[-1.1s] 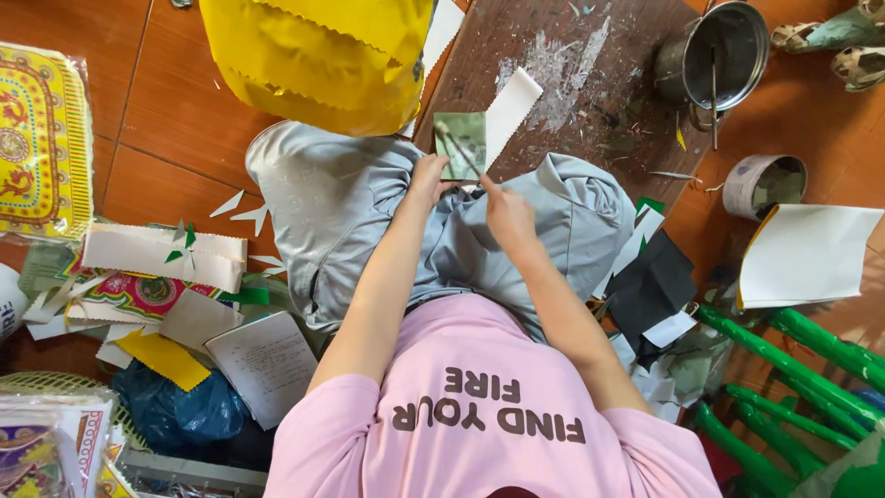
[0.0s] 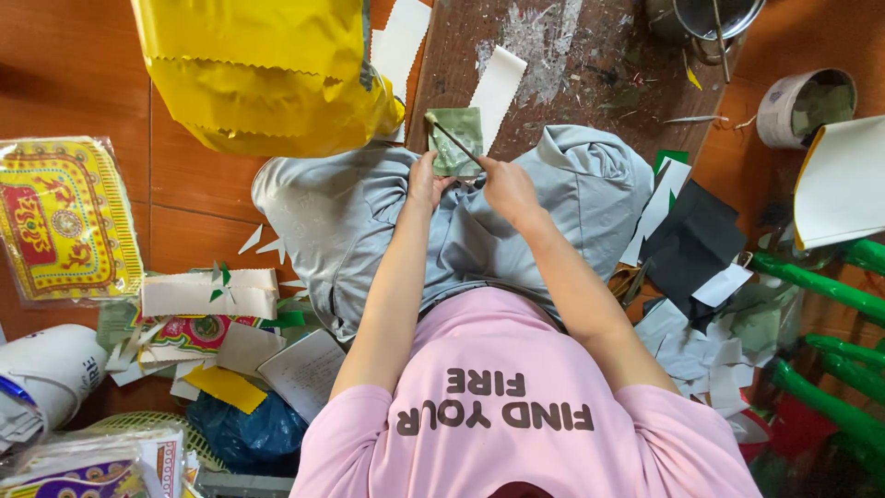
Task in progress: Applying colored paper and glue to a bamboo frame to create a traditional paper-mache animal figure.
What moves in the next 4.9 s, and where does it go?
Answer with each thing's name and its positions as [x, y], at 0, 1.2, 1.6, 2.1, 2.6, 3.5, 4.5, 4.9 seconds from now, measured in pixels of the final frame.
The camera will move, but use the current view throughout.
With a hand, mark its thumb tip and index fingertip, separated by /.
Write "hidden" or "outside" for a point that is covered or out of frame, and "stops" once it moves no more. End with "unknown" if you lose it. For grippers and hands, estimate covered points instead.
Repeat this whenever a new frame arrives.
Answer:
small green paper piece: [455, 140] [456, 135] [455, 132] [487, 101] [488, 132] [434, 90] outside outside
thin glue brush: [458, 144] [503, 164] [642, 41] [678, 18] stops
bamboo animal figure with yellow and green paper: [263, 58] [263, 58] [263, 58] [263, 58] outside outside outside outside
left hand: [434, 147]/[445, 147] [420, 136]/[449, 143] [438, 145]/[447, 139] [451, 109]/[476, 105] [269, 122]/[245, 99] [426, 103]/[388, 90] outside outside
right hand: [495, 175]/[481, 161] [539, 193]/[527, 180] [651, 88]/[654, 67] [520, 128]/[523, 100] [497, 111]/[492, 95] [379, 35]/outside outside outside

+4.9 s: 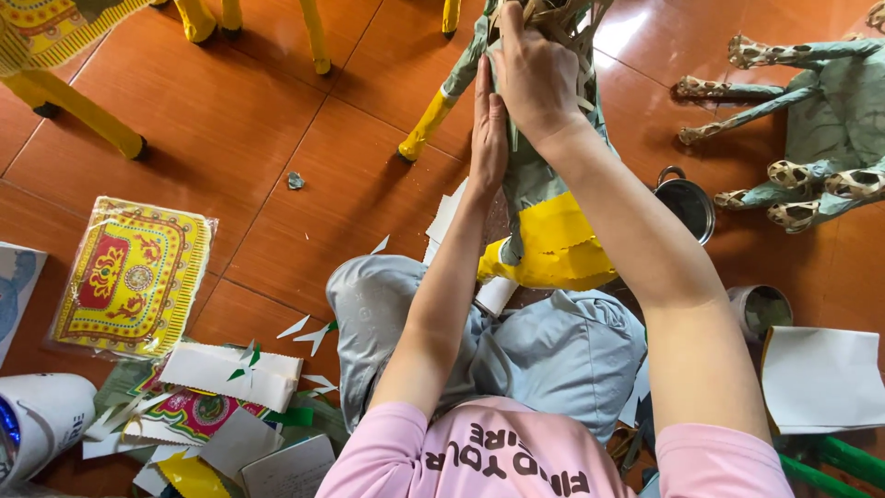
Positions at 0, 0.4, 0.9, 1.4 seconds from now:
bamboo animal figure with yellow and green paper: [542, 166] [547, 149] [585, 131] [537, 106]
left hand: [495, 94]/[484, 59] [498, 92]/[476, 54] [535, 108]/[471, 54] [486, 253]/[473, 222]
right hand: [491, 46]/[509, 21] [533, 62]/[536, 41] [603, 72]/[608, 49] [554, 196]/[550, 180]

